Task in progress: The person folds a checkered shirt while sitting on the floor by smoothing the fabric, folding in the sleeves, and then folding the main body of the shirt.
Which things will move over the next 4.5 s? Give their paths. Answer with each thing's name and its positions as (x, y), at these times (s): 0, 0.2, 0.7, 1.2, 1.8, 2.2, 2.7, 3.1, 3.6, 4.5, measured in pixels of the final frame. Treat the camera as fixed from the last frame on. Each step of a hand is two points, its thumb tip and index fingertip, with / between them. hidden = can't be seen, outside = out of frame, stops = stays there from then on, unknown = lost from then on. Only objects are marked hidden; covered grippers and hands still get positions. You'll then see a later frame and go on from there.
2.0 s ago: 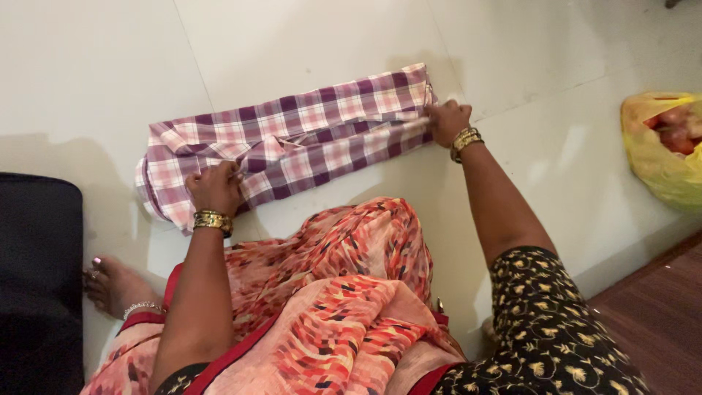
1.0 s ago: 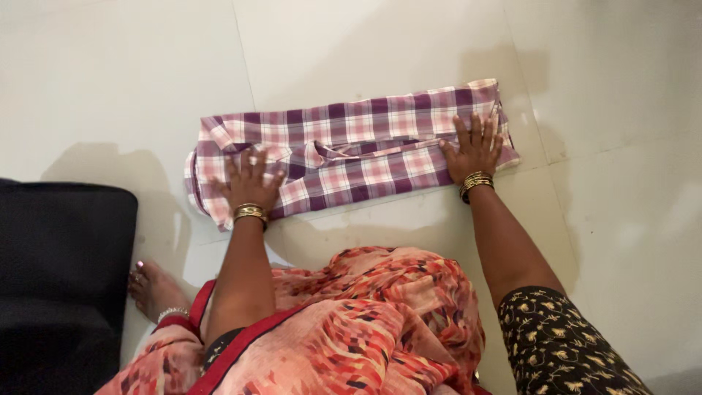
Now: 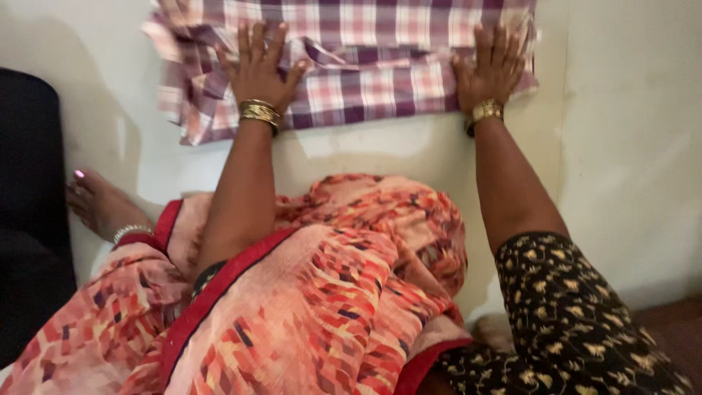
purple and pink checkered shirt: (346, 57) (330, 66) (326, 87) (349, 80) (359, 71) (355, 71) (356, 75) (356, 71) (368, 66) (362, 66)
left hand: (299, 61)/(273, 23) (288, 62)/(264, 28) (286, 92)/(261, 58) (293, 89)/(271, 56) (219, 101)/(206, 108) (207, 91)/(197, 96) (315, 68)/(303, 65) (311, 55)/(291, 76) (216, 69)/(206, 71) (313, 58)/(304, 53)
right hand: (455, 62)/(480, 30) (452, 65)/(475, 34) (439, 76)/(464, 49) (467, 72)/(502, 42) (468, 65)/(502, 36) (467, 62)/(499, 33) (466, 64)/(497, 36) (469, 62)/(499, 33) (470, 56)/(502, 27) (474, 55)/(507, 25)

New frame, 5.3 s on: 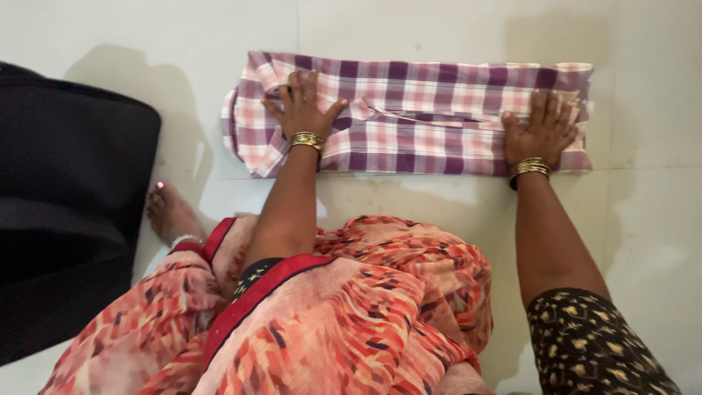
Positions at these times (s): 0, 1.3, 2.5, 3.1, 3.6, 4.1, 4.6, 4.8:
purple and pink checkered shirt: (408, 116) (375, 141) (347, 96) (360, 93) (372, 95) (374, 92) (363, 110) (359, 100)
left hand: (346, 104)/(312, 76) (386, 156)/(373, 124) (374, 108)/(339, 79) (287, 133)/(275, 118) (291, 151)/(314, 125) (301, 149)/(317, 141) (302, 123)/(308, 130) (296, 103)/(300, 101)
right hand: (506, 116)/(537, 92) (513, 115)/(550, 109) (407, 123)/(414, 95) (384, 172)/(368, 156) (425, 151)/(401, 141) (410, 153)/(400, 146) (423, 126)/(418, 118) (413, 101)/(414, 98)

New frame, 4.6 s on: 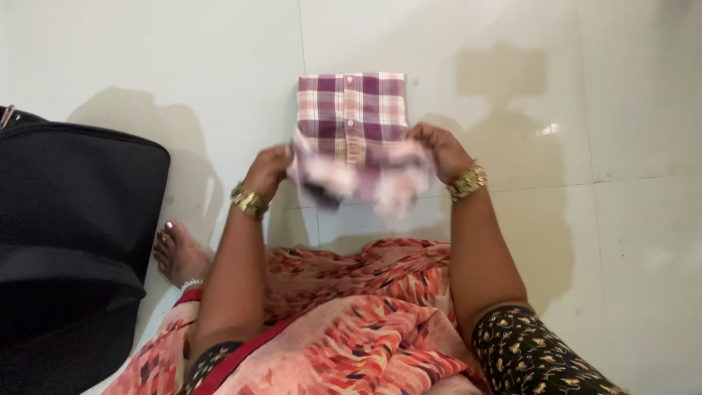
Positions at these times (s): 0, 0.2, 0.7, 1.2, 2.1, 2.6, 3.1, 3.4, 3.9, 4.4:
purple and pink checkered shirt: (353, 140) (349, 129) (357, 124) (363, 153) (356, 146) (355, 141) (349, 145) (355, 144) (363, 149) (356, 146)
left hand: (294, 154)/(300, 160) (288, 134)/(292, 131) (310, 117)/(301, 100) (318, 153)/(306, 149) (318, 143)/(290, 134) (365, 162)/(318, 141) (375, 165)/(319, 140) (370, 166)/(323, 139) (366, 168)/(334, 146) (367, 169)/(335, 146)
right hand: (411, 155)/(406, 147) (402, 130)/(403, 127) (393, 128)/(397, 112) (401, 134)/(410, 115) (400, 127)/(406, 111) (401, 111)/(408, 101) (370, 130)/(379, 115) (361, 131)/(361, 127) (317, 132)/(328, 121) unknown

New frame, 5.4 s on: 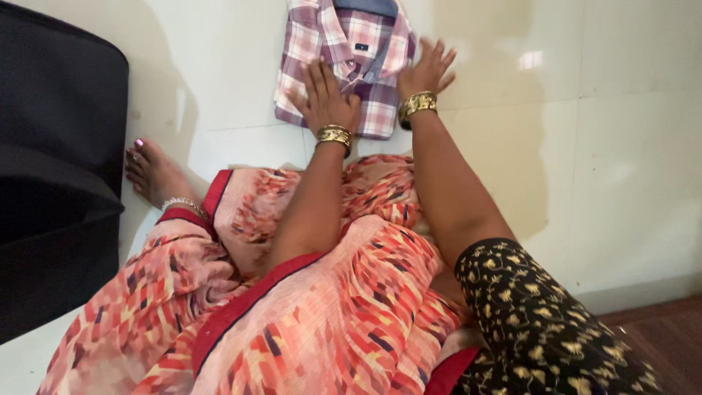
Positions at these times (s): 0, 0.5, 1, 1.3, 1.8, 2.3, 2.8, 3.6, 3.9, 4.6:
purple and pink checkered shirt: (346, 64) (348, 67) (352, 69) (351, 63) (355, 62) (361, 56) (365, 54) (367, 56) (364, 56) (374, 53)
left hand: (354, 98)/(321, 61) (365, 89)/(328, 58) (365, 92)/(340, 64) (366, 89)/(329, 53) (350, 81)/outside (370, 87)/(318, 31) (370, 92)/(320, 28) (375, 96)/(323, 34) (375, 96)/(323, 34) (371, 89)/(338, 35)
right hand: (404, 66)/(422, 40) (363, 48)/(366, 48) (357, 72)/(364, 59) (350, 62)/(362, 52) (355, 66)/(365, 54) (360, 57)/(374, 48) (424, 28)/(428, 24) (375, 61)/(375, 36) (361, 54)/(377, 17) (375, 43)/(384, 38)

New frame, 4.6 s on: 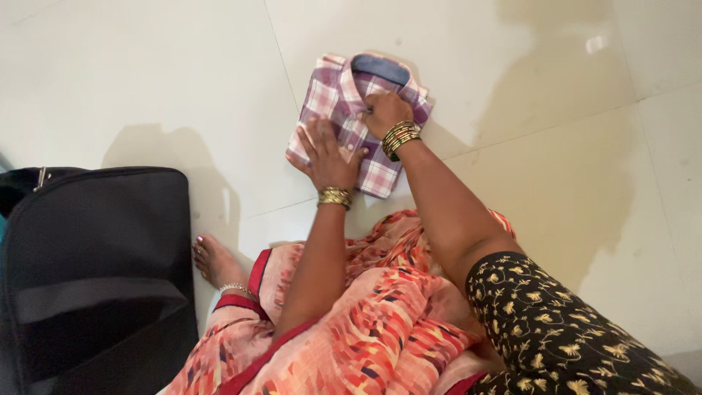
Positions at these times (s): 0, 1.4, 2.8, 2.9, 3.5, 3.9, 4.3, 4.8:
purple and pink checkered shirt: (360, 124) (367, 98) (390, 83) (391, 83) (347, 116) (342, 115) (333, 123) (331, 126)
left hand: (367, 153)/(324, 121) (382, 166)/(340, 101) (347, 110)/(330, 86) (341, 116)/(326, 94) (217, 152)/(202, 140) (342, 140)/(319, 117) (331, 147)/(309, 123) (330, 148)/(309, 125)
right hand: (358, 116)/(366, 108) (374, 134)/(372, 142) (431, 87)/(441, 77) (433, 84)/(444, 71) (348, 116)/(343, 107) (363, 135)/(370, 79) (351, 132)/(360, 89) (376, 100)/(376, 85)

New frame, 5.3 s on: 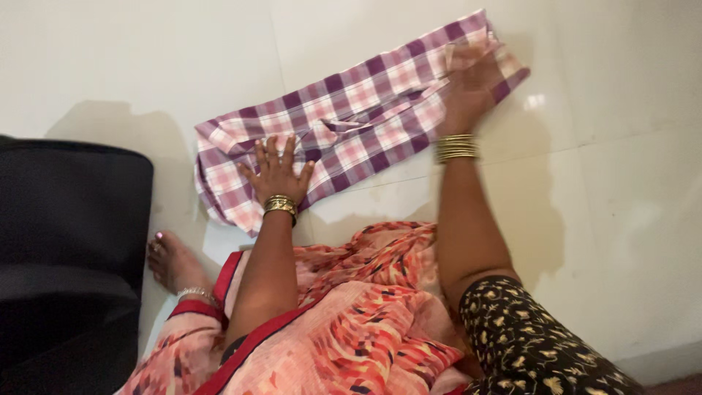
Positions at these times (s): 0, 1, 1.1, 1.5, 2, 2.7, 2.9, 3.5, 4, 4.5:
purple and pink checkered shirt: (353, 124) (345, 138) (343, 138) (343, 142) (346, 130) (361, 124) (363, 123) (337, 133) stops
left hand: (312, 164)/(291, 137) (314, 171)/(294, 143) (313, 171)/(294, 143) (312, 172)/(294, 142) (308, 166)/(291, 134) (370, 125)/(351, 95) (298, 119)/(270, 98) (353, 97)/(332, 77) (412, 109)/(387, 75) (372, 116)/(344, 84)
right hand: (462, 69)/(488, 51) (464, 144)/(456, 114) (472, 142)/(466, 123) (480, 121)/(489, 111) (507, 90)/(520, 88) (515, 101)/(524, 102) (515, 101)/(525, 103) (502, 95)/(512, 96) stops

